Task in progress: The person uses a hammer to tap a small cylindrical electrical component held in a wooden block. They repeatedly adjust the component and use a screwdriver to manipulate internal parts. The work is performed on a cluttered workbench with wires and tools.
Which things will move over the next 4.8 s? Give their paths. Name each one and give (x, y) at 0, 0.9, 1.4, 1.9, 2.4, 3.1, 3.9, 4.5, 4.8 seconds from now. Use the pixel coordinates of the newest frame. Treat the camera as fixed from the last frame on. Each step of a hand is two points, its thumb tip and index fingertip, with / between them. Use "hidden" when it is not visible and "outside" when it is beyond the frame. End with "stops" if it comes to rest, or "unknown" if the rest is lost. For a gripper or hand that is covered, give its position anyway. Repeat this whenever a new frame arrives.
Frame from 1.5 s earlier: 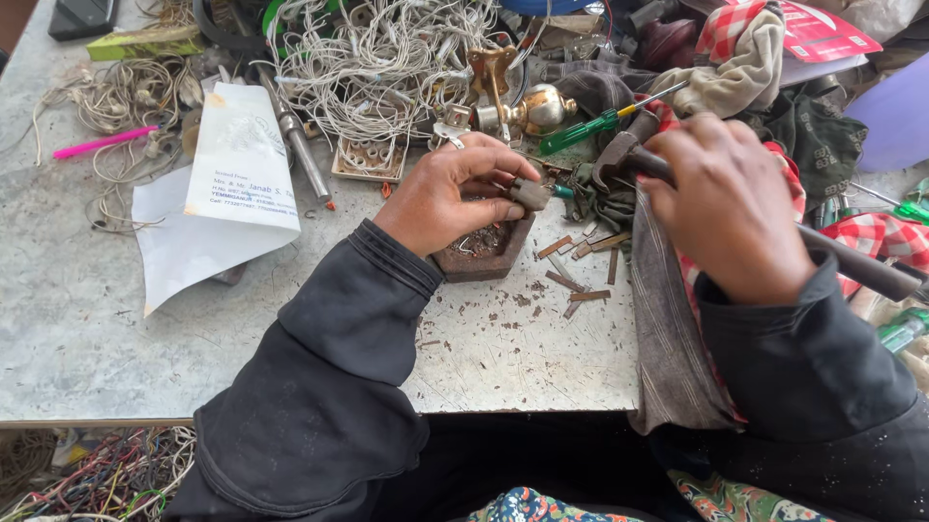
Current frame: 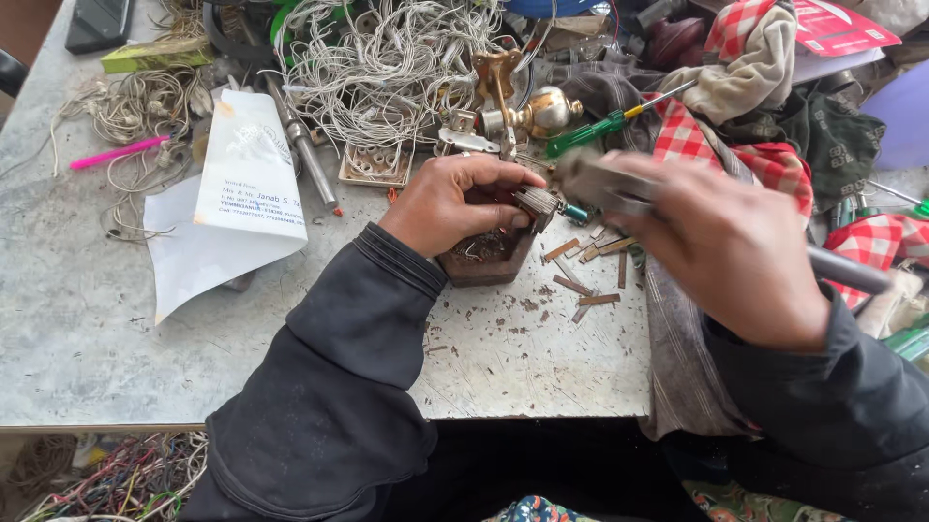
small transformer with copper coil: (536, 203) (536, 202) (533, 200) (535, 190) (525, 178) (523, 192) (537, 207) (539, 203) (545, 202)
claw hammer with dark handle: (697, 218) (677, 220) (686, 226) (687, 206) (681, 206) (675, 214) (675, 224) (677, 216) (698, 191)
left hand: (520, 218)/(539, 180) (516, 214)/(539, 178) (517, 217)/(538, 181) (520, 203)/(528, 170) (501, 196)/(534, 145) (522, 216)/(511, 153) (530, 241)/(531, 192) (533, 237)/(537, 187) (539, 234)/(541, 186)
right hand: (609, 216)/(609, 161) (601, 226)/(611, 205) (606, 231)/(605, 185) (619, 213)/(614, 148) (615, 208)/(623, 142) (609, 216)/(613, 146) (602, 226)/(600, 175) (610, 221)/(601, 155) (654, 203)/(630, 174)

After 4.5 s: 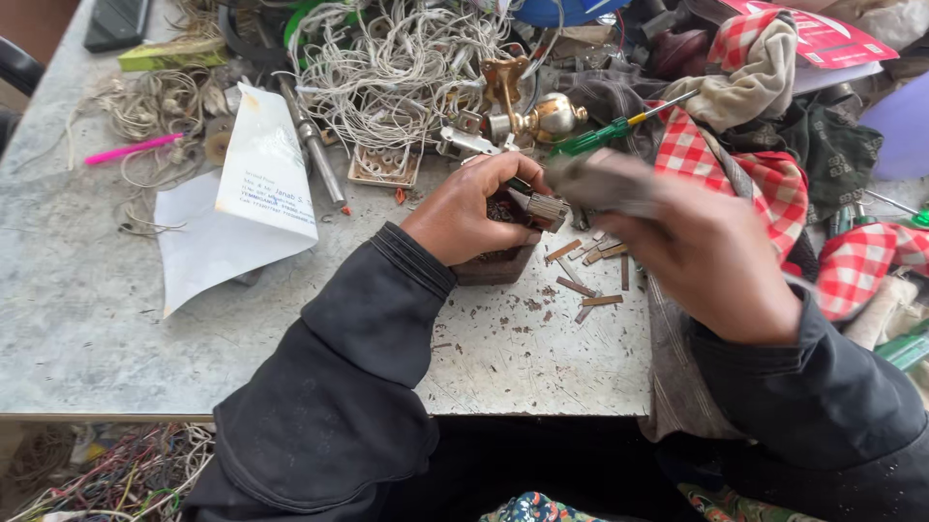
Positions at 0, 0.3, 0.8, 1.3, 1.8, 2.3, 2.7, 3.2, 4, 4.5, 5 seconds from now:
small transformer with copper coil: (543, 207) (549, 206) (546, 203) (547, 189) (567, 200) (572, 194) (574, 204) (574, 202) (572, 197) (555, 188) (548, 199)
claw hammer with dark handle: (679, 220) (693, 196) (687, 236) (750, 208) (760, 211) stops
left hand: (536, 241)/(541, 191) (542, 237)/(545, 190) (548, 233)/(550, 185) (536, 210)/(543, 173) (563, 223)/(559, 184) (571, 236)/(580, 162) (569, 249)/(582, 174) (569, 243)/(582, 173) (577, 236)/(582, 163) (573, 219)/(560, 129) (562, 237)/(568, 149)
right hand: (613, 226)/(606, 161) (657, 207)/(633, 178) (631, 237)/(611, 183) (638, 185)/(638, 154) (582, 230)/(577, 194) (585, 230)/(592, 172) (591, 233)/(598, 178) (606, 204)/(596, 177) (585, 228)/(597, 168) (577, 227)/(576, 176) (559, 257)/(572, 161)

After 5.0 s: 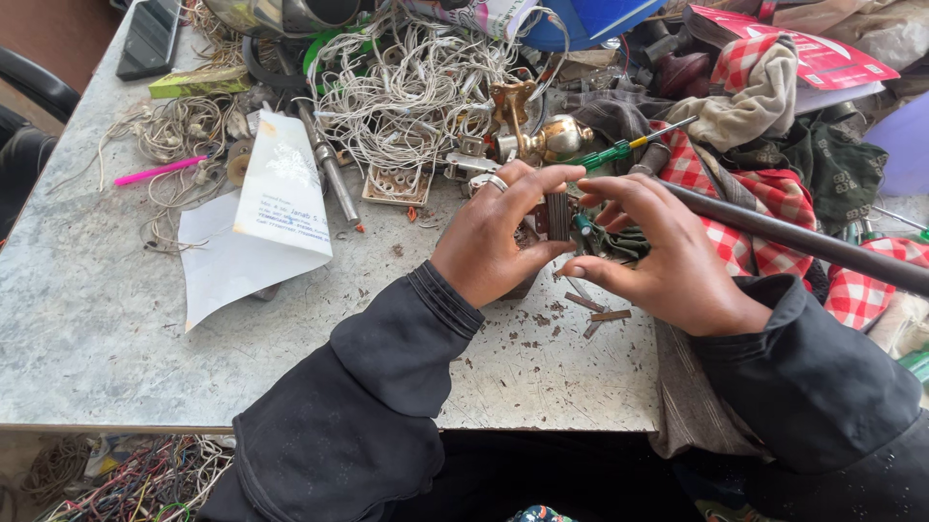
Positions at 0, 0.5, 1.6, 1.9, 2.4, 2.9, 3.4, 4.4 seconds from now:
small transformer with copper coil: (557, 216) (558, 214) (537, 220) (532, 226) (547, 231) (551, 233) (550, 228) (552, 224)
claw hammer with dark handle: (762, 225) (762, 225) (762, 234) (756, 230) (732, 204) (707, 238) (744, 213) (765, 211)
left hand: (571, 253)/(576, 167) (568, 254)/(578, 167) (537, 244)/(538, 198) (535, 266)/(538, 205) (538, 256)/(541, 219) (547, 258)/(546, 223) (546, 255)/(542, 220) (546, 245)/(548, 214)
right hand: (568, 273)/(580, 179) (601, 211)/(573, 194) (647, 216)/(653, 184) (661, 210)/(678, 188) (669, 210)/(679, 158) (629, 236)/(633, 184) (667, 193)/(674, 146) (694, 227)/(696, 172)

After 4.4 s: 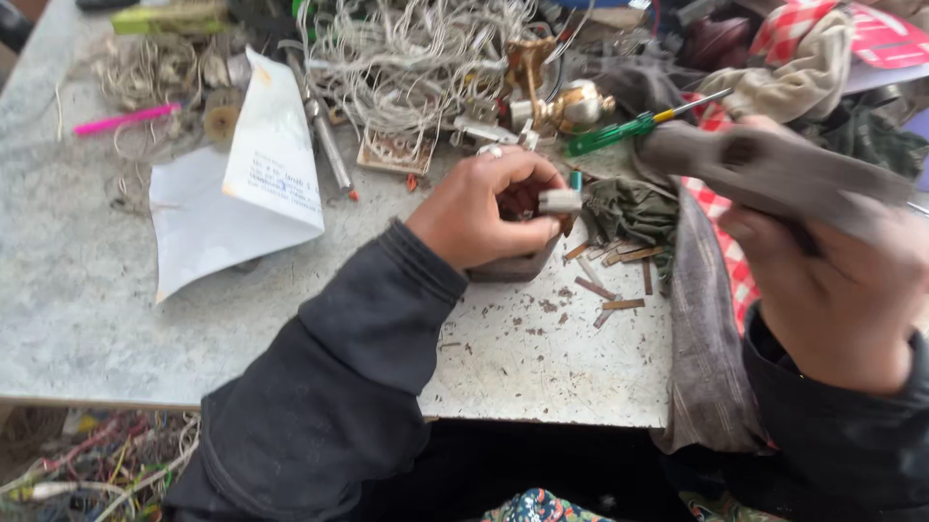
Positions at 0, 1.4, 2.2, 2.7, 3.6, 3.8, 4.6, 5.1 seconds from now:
small transformer with copper coil: (559, 202) (558, 199) (549, 192) (538, 190) (557, 199) (567, 212) (555, 187) (548, 179)
claw hammer with dark handle: (798, 203) (708, 234) (725, 204) (680, 232) (781, 217) (781, 217) (762, 211) (780, 209)
left hand: (551, 224)/(556, 190) (553, 226)/(568, 181) (540, 217)/(553, 168) (534, 217)/(551, 163) (561, 235)/(561, 177) (562, 236)/(570, 190) (542, 207)/(541, 178) (545, 202)/(542, 166)
right hand: (716, 215)/(725, 155) (630, 224)/(636, 176) (667, 202)/(668, 189) (609, 225)/(617, 188) (576, 267)/(585, 169) (580, 251)/(581, 187) (690, 189)/(713, 165) (703, 166)/(716, 158)

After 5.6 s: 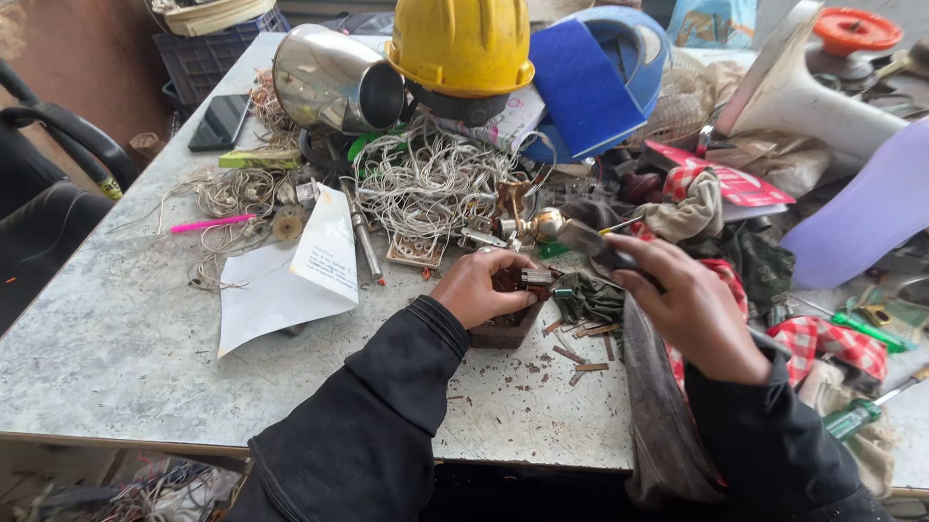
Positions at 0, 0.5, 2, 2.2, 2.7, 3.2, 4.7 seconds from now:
small transformer with copper coil: (536, 278) (532, 285) (532, 290) (526, 289) (526, 285) (515, 291) (521, 274)
claw hammer with dark handle: (660, 283) (652, 257) (632, 292) (624, 315) (619, 271) (643, 250) (639, 256)
left hand: (531, 301)/(530, 269) (525, 305)/(528, 275) (520, 310)/(527, 277) (526, 308)/(524, 270) (539, 315)/(525, 254) (543, 308)/(508, 272) (524, 293)/(515, 265)
right hand: (620, 280)/(617, 242) (641, 275)/(648, 241) (613, 305)/(612, 283) (589, 316)/(573, 272) (611, 292)/(612, 246) (634, 275)/(637, 227) (619, 279)/(622, 234)

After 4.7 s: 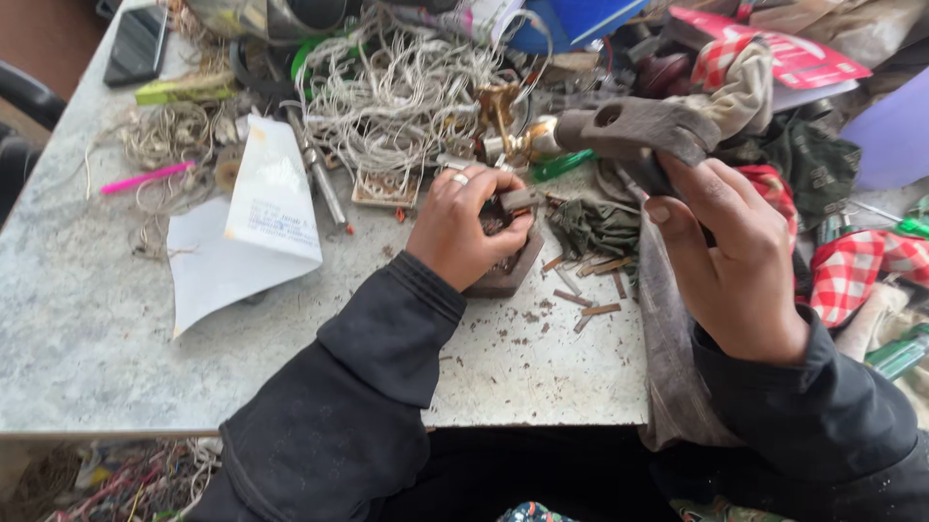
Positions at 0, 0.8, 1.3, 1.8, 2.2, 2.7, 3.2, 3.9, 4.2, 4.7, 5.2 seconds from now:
small transformer with copper coil: (518, 202) (524, 202) (530, 211) (527, 211) (527, 196) (507, 219) (486, 201) (485, 184) (496, 175) (499, 178) (501, 189)
claw hammer with dark handle: (660, 171) (716, 215) stops
green-handled screwdriver with yellow collar: (569, 162) (581, 158) (625, 123) (632, 151) (629, 144) (559, 224) (554, 217) (574, 183) (671, 108) (551, 221) (588, 207)
left hand: (523, 222)/(511, 191) (533, 217)/(531, 181) (529, 230)/(537, 189) (532, 233)/(534, 193) (511, 205)/(522, 171) (540, 221)/(553, 199) (521, 193)/(533, 183) (508, 185)/(508, 154) (500, 182)/(488, 150) (472, 164)/(511, 151) (472, 164)/(526, 170)
right hand: (635, 204)/(638, 145) (609, 154)/(595, 140) (633, 136)/(639, 107) (635, 173)/(650, 140) (624, 170)/(623, 134) (564, 252)/(546, 200) (577, 242)/(558, 239) (603, 219)/(589, 208) (688, 126)/(688, 97) (575, 246)/(560, 198) (590, 235)/(589, 184)

